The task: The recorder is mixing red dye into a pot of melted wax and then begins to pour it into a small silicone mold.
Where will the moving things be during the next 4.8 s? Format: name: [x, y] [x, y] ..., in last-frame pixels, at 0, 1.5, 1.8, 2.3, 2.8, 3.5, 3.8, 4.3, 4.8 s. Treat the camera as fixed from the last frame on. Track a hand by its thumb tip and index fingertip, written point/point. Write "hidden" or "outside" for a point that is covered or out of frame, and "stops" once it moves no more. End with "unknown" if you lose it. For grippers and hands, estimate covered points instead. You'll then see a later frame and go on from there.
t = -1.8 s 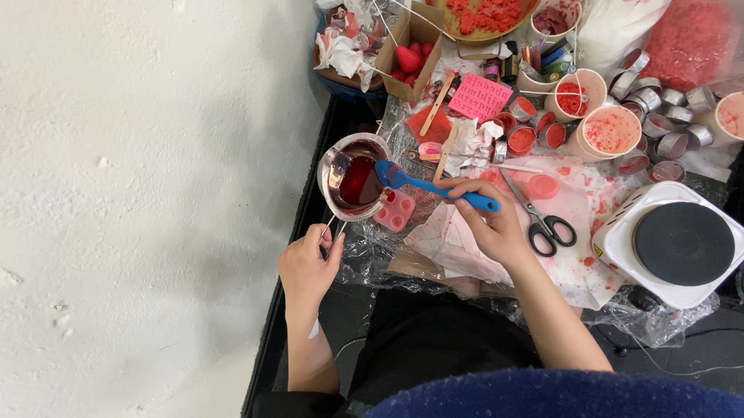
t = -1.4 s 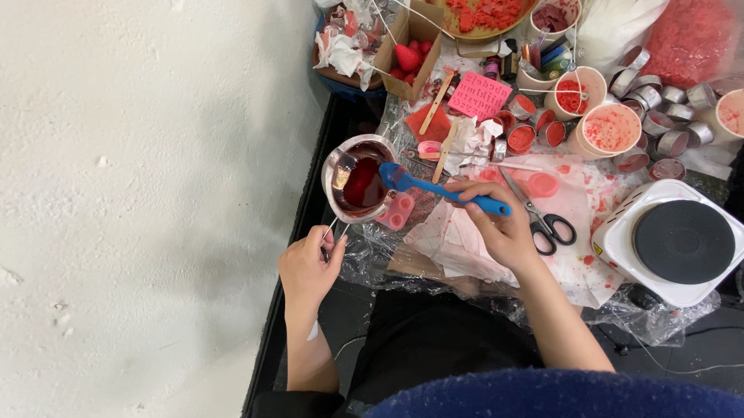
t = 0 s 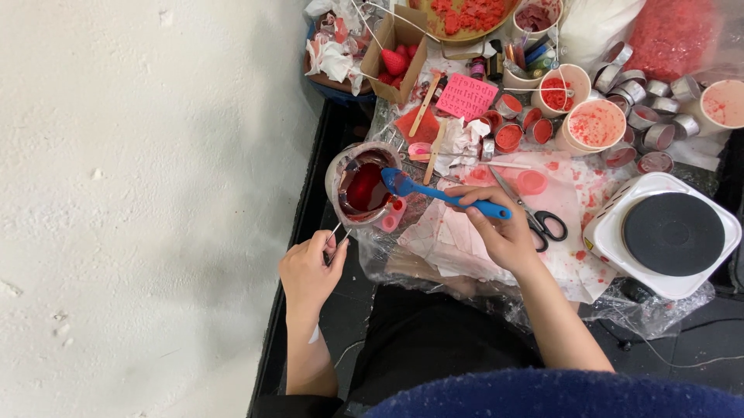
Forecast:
steel melting pot with wire handle: [365, 183] [364, 188] [362, 198] [362, 200] [360, 200] [360, 199] [359, 198] [350, 197] [339, 195]
blue silicone spatula: [446, 197] [442, 202] [439, 206] [438, 207] [436, 207] [437, 205] [436, 205] [424, 201] [405, 194]
left hand: [344, 240]/[332, 245] [342, 244]/[328, 249] [339, 252]/[326, 257] [338, 253]/[326, 257] [337, 253]/[325, 257] [336, 252]/[323, 258] [336, 252]/[322, 259] [330, 253]/[317, 256] [320, 253]/[308, 256]
right hand: [469, 209]/[464, 203] [464, 211]/[459, 205] [458, 215]/[454, 210] [458, 217]/[452, 211] [457, 216]/[452, 210] [457, 216]/[452, 210] [455, 214]/[451, 209] [443, 208]/[439, 203] [422, 203]/[417, 196]

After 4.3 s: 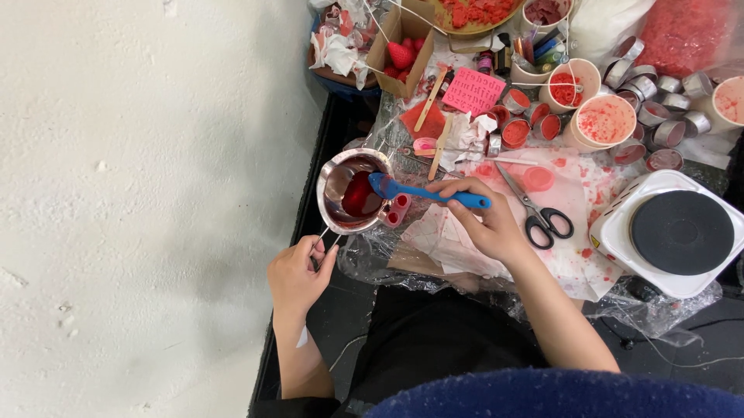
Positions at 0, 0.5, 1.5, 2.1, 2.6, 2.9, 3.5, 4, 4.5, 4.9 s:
steel melting pot with wire handle: [356, 190] [344, 189] [343, 190] [342, 190] [344, 188] [344, 188] [346, 182] [352, 172] stops
blue silicone spatula: [430, 195] [411, 188] [412, 189] [411, 188] [412, 188] [413, 188] [414, 185] [422, 178] stops
left hand: [335, 247]/[321, 249] [325, 246]/[313, 250] [324, 246]/[312, 253] [323, 245]/[312, 252] [324, 245]/[312, 250] [324, 245]/[312, 249] [325, 240]/[313, 243] [330, 229]/[319, 233] stops
right hand: [449, 202]/[446, 197] [428, 197]/[423, 190] [429, 198]/[425, 191] [429, 197]/[425, 191] [430, 197]/[425, 190] [430, 197]/[426, 190] [431, 193]/[428, 187] [441, 187]/[437, 182] stops

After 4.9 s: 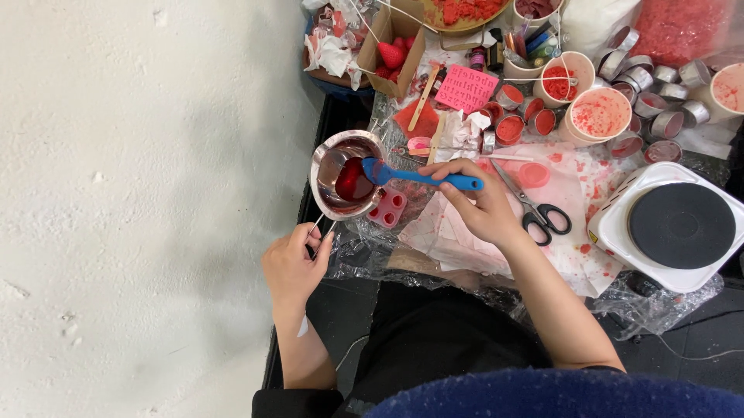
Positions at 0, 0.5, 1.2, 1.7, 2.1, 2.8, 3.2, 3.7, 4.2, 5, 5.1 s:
steel melting pot with wire handle: [349, 174] [366, 175] [369, 175] [369, 175] [366, 177] [362, 190] [361, 192] [361, 192] [360, 191] [347, 176] [354, 171]
blue silicone spatula: [422, 178] [439, 180] [443, 178] [444, 178] [442, 179] [431, 190] [430, 191] [431, 190] [432, 191] [441, 186] [449, 186]
left hand: [330, 233]/[317, 236] [342, 231]/[331, 235] [346, 230]/[334, 234] [345, 229]/[334, 234] [344, 231]/[331, 235] [337, 245]/[324, 248] [335, 246]/[324, 249] [336, 246]/[324, 248] [335, 246]/[324, 248] [331, 236]/[317, 238] [337, 232]/[323, 234]
right hand: [442, 185]/[438, 180] [458, 187]/[456, 181] [462, 185]/[459, 180] [464, 185]/[460, 179] [461, 187]/[459, 181] [450, 200]/[447, 192] [451, 201]/[446, 192] [450, 201]/[447, 193] [451, 201]/[446, 193] [473, 194]/[466, 188] [482, 195]/[475, 188]

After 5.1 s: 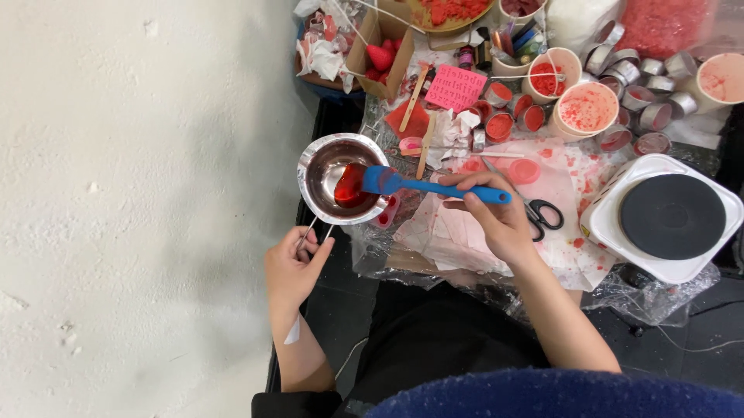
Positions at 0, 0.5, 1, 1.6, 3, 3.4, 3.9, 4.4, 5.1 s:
steel melting pot with wire handle: [344, 179] [447, 160] [432, 144] [377, 145] [382, 163] [389, 164] stops
blue silicone spatula: [436, 188] [509, 167] [486, 146] [426, 141] [461, 152] [470, 153] stops
small round pink silicone mold: [523, 171] hidden hidden [496, 163] [427, 180] stops
left hand: [331, 240]/[317, 243] [408, 222]/[394, 223] [407, 212]/[395, 214] [369, 214]/[357, 216] [367, 222]/[355, 224] [370, 223]/[358, 224] stops
right hand: [469, 196]/[462, 189] [549, 182]/[548, 165] [519, 190]/[569, 132] [488, 183]/[500, 155] [509, 159]/[496, 151] [519, 161]/[507, 154] stops

